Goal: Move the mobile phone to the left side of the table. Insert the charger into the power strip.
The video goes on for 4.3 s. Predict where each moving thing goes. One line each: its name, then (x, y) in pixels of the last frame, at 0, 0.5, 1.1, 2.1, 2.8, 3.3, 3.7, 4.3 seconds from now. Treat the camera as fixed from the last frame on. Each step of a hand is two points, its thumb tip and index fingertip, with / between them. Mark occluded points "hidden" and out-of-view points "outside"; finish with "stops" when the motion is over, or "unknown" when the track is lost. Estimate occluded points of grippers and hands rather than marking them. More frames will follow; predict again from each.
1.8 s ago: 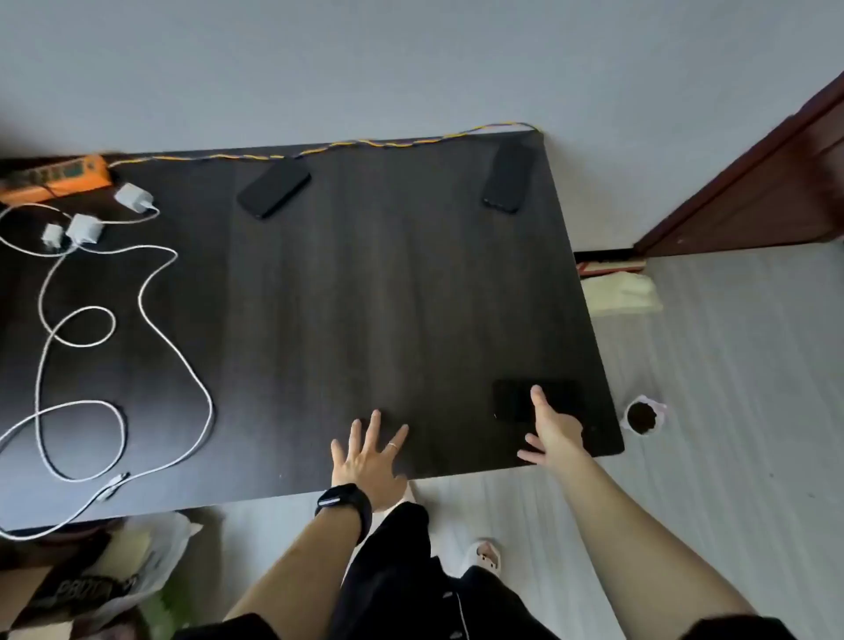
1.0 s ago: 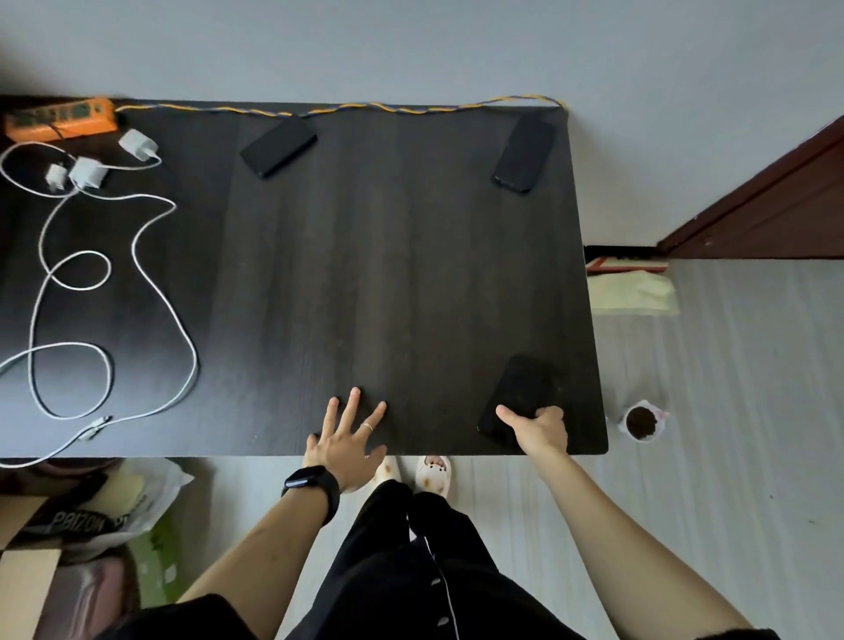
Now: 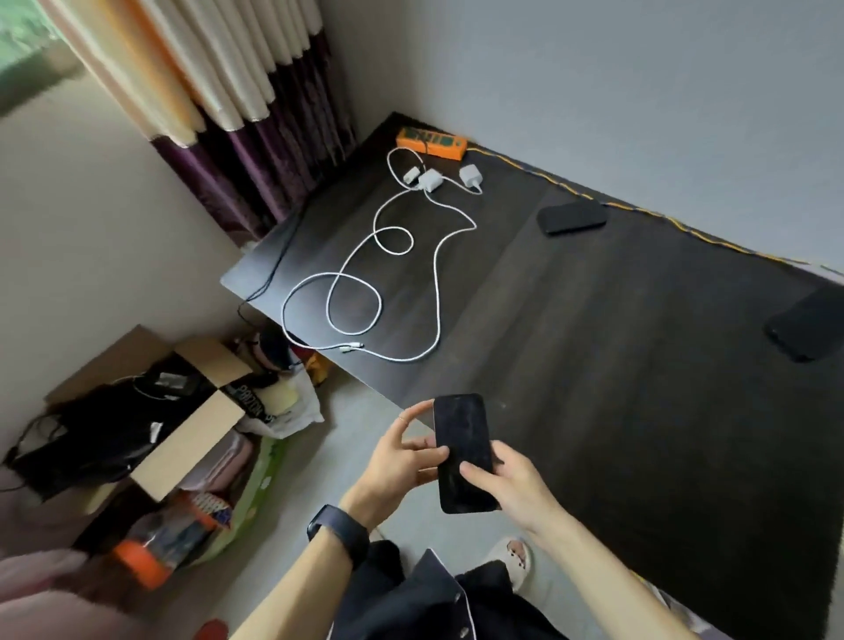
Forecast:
black smartphone: (464, 453) (249, 391) (215, 304) (270, 250) (271, 248) (267, 245) hidden hidden
left hand: (448, 454)/(441, 410) (245, 409)/(239, 369) (210, 326)/(212, 293) (264, 267)/(278, 250) (263, 261)/(275, 268) (313, 191)/(328, 190) (396, 151)/(408, 148) (398, 160)/(410, 157)
right hand: (463, 469)/(462, 457) (271, 404)/(273, 392) (268, 303)/(288, 296) (300, 285)/(338, 276) (275, 290)/(289, 265) (329, 219)/(349, 203) (410, 169)/(424, 158) (409, 191)/(424, 175)

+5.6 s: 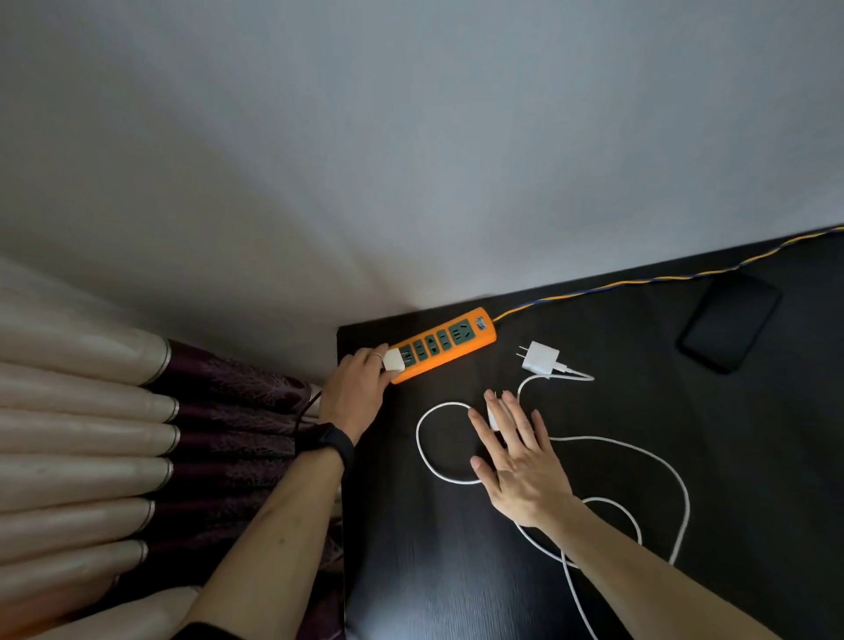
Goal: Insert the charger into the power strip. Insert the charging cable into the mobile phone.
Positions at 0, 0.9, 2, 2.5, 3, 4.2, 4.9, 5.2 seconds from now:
small white charger: (393, 359) (408, 355) hidden (412, 347) (405, 352) stops
left hand: (393, 367)/(382, 341) (407, 357)/(395, 344) (419, 351)/(403, 342) (418, 350)/(403, 335) (385, 539)/(365, 500) outside outside outside
right hand: (477, 459)/(478, 410) (469, 456)/(478, 412) (470, 459)/(477, 413) (481, 464)/(481, 417) (488, 538)/(493, 493) outside outside outside

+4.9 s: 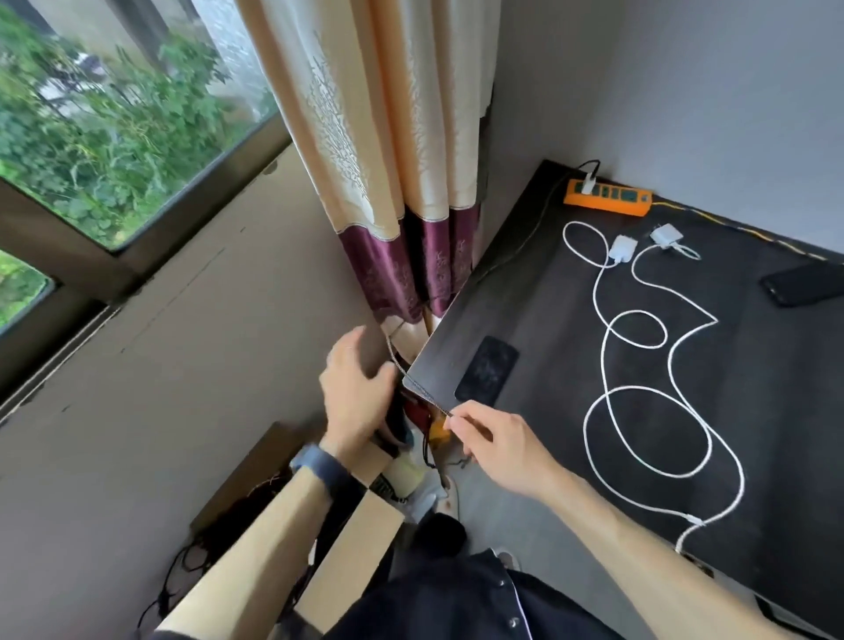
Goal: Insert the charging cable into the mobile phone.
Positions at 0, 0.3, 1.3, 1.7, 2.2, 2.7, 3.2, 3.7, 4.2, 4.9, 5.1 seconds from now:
black charging cable: (425, 396) (472, 437) (455, 472) (414, 476) (396, 455) (431, 466) (418, 456) (436, 453) (435, 463) (488, 498) (527, 484)
left hand: (386, 364)/(366, 336) (438, 423)/(443, 421) (417, 447)/(420, 441) (368, 461)/(392, 419) (322, 414)/(326, 408) (413, 455)/(414, 447) (425, 443)/(427, 447) (434, 456)/(434, 465) (435, 469)/(435, 475) (462, 431)/(439, 406) (497, 410)/(470, 381)
right hand: (455, 418)/(450, 432) (496, 436)/(499, 458) (501, 498)/(504, 513) (469, 491)/(466, 510) (484, 500)/(488, 516) (472, 489)/(477, 501) (436, 442)/(440, 442) (467, 436)/(464, 420) (452, 446)/(460, 432) (519, 483)/(524, 481) (553, 486)/(557, 483)

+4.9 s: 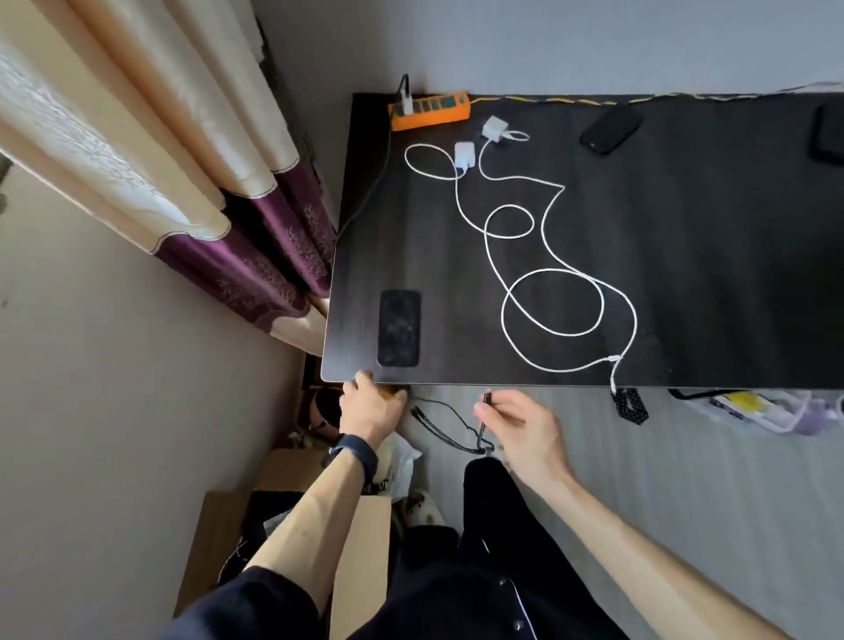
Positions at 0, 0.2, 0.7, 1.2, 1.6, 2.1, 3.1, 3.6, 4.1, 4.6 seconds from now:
black smartphone: (400, 327) (402, 322) (419, 330) (442, 348) (415, 345) (420, 307) (397, 333) (393, 320) (389, 342) (374, 340)
black charging cable: (455, 438) (471, 419) (485, 419) (469, 413) (454, 410) (459, 385) (449, 391) (449, 389) (371, 190) (371, 190)
left hand: (403, 391)/(371, 380) (426, 355)/(389, 341) (447, 342)/(405, 342) (454, 336)/(445, 360) (440, 338)/(431, 359) (415, 336)/(399, 319) (390, 362)/(389, 338) (386, 349)/(357, 320) (369, 361)/(357, 310) (350, 352)/(353, 313)
right hand: (475, 408)/(478, 404) (504, 394)/(506, 389) (520, 374)/(518, 362) (474, 371)/(472, 355) (452, 368)/(455, 359) (466, 325)/(464, 326) (428, 362)/(429, 357) (436, 365)/(437, 362) (422, 397)/(428, 389) (465, 390)/(469, 355)

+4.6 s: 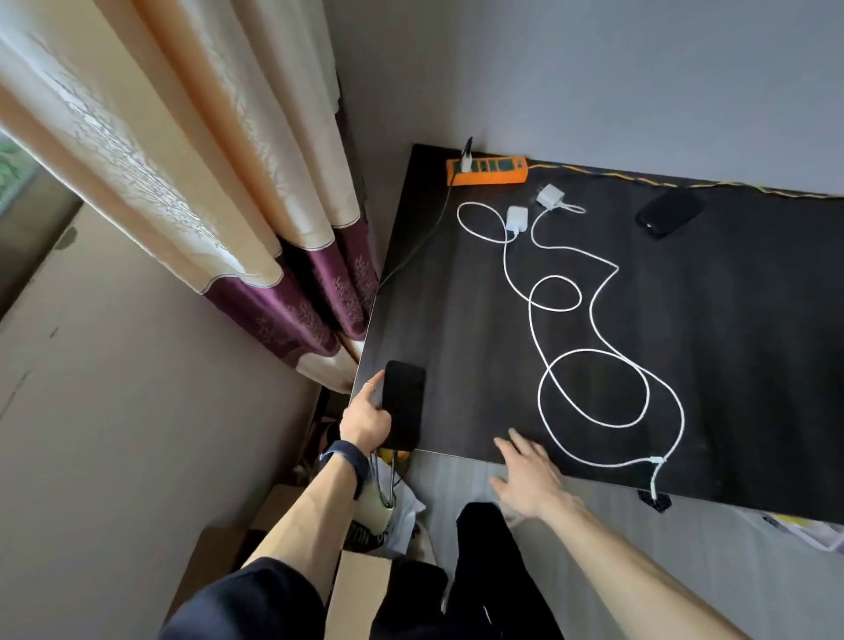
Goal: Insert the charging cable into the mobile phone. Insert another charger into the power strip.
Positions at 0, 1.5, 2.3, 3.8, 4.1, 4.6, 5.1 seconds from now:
black smartphone: (402, 404) (400, 375) (394, 368) stops
large white charger: (517, 219) (517, 219) (517, 219) (554, 306) (581, 291) (590, 282) (568, 259)
white charging cable: (530, 302) (530, 302) (530, 302) (489, 279) (500, 284) (534, 362) (518, 372)
left hand: (376, 414)/(384, 371) (417, 416)/(403, 379) (525, 334)/(520, 311) (553, 322)/(565, 316) (560, 312)/(553, 309) (591, 275)/(588, 283) (587, 263)/(560, 266)
right hand: (492, 473)/(498, 432) (504, 473)/(499, 423) (625, 341)/(629, 331) (569, 295)/(552, 316) (584, 295)/(584, 288) (598, 294)/(599, 288) (573, 276)/(577, 267)

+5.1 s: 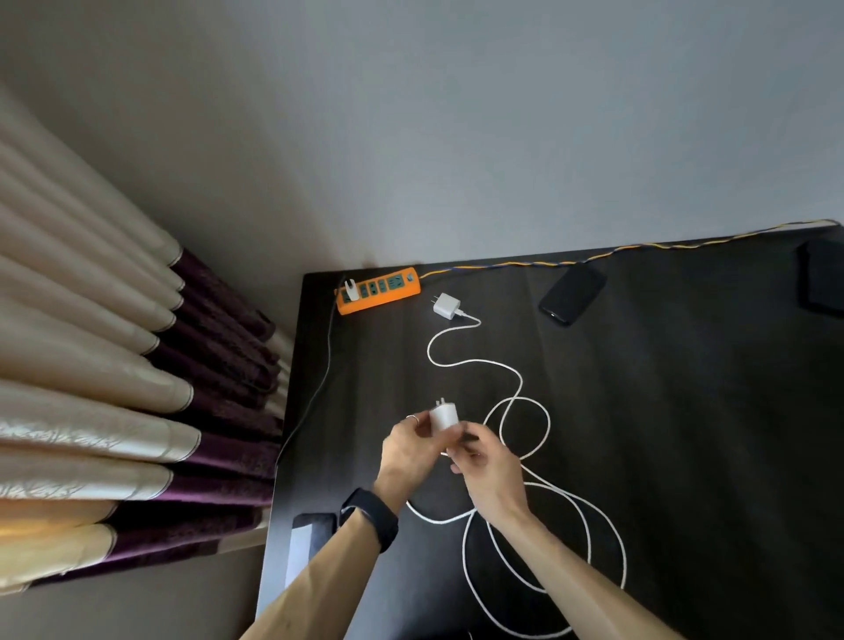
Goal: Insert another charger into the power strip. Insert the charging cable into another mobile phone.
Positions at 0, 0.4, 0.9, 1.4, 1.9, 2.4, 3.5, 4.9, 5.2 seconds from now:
black smartphone: (572, 294) (572, 294) (572, 294) (572, 294) (572, 294) (572, 294) (643, 418) outside outside
large white charger: (444, 418) (399, 339) (367, 288) stops
white charging cable: (442, 520) (413, 468) (410, 411) (415, 418) (418, 423) (385, 397) stops
left hand: (460, 425)/(443, 419) (406, 344)/(391, 323) (363, 289)/(364, 279) (371, 287)/(373, 277) (371, 288)/(373, 282) (551, 319)/(554, 300) (643, 419)/(638, 442) outside outside
right hand: (449, 444)/(451, 432) (488, 381)/(494, 369) (493, 377)/(519, 348) (489, 384)/(519, 350) (490, 383)/(519, 347) (587, 367)/(596, 357) (706, 389)/(680, 404) outside outside

